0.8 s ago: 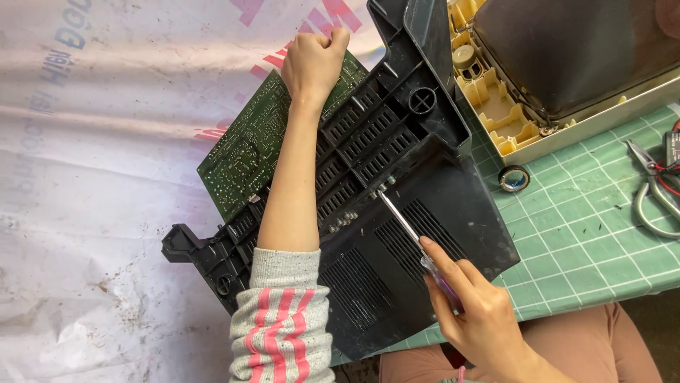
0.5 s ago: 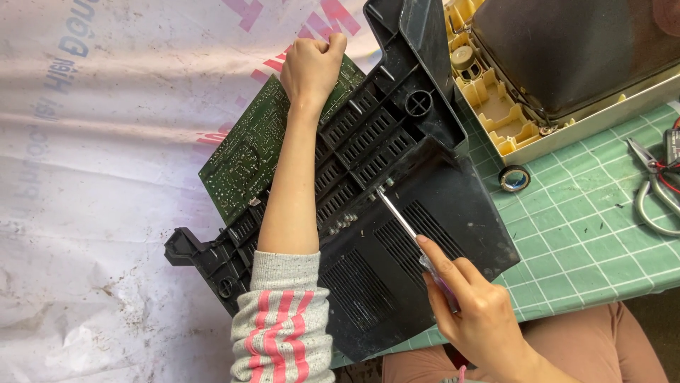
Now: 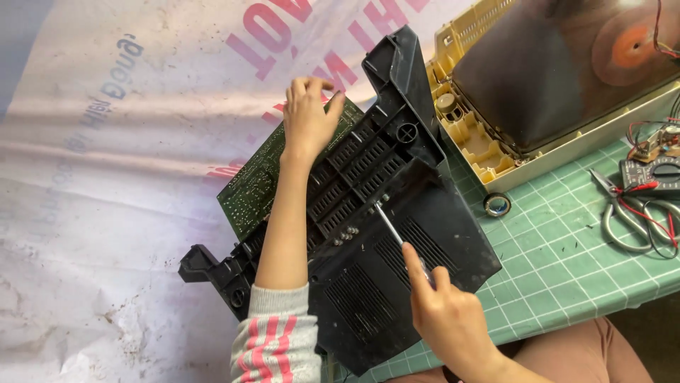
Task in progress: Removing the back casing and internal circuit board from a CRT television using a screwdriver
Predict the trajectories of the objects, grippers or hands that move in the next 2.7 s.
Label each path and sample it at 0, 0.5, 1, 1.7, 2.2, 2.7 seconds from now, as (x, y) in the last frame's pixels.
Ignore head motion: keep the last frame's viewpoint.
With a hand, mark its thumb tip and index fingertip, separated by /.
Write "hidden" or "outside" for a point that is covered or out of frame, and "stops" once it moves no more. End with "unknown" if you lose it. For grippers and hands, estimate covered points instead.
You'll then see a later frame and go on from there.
purple-handled screwdriver: (407, 249) (411, 259) (415, 256) (410, 257) (443, 254) (447, 253)
left hand: (345, 96)/(333, 93) (347, 172)/(322, 145) (340, 173)/(325, 148) (347, 174)/(323, 148) (367, 226)/(342, 193) (277, 266)/(263, 249)
right hand: (426, 286)/(409, 248) (417, 287)/(410, 249) (417, 274)/(407, 245) (415, 279)/(408, 246) (446, 280)/(438, 246) (446, 278)/(446, 242)

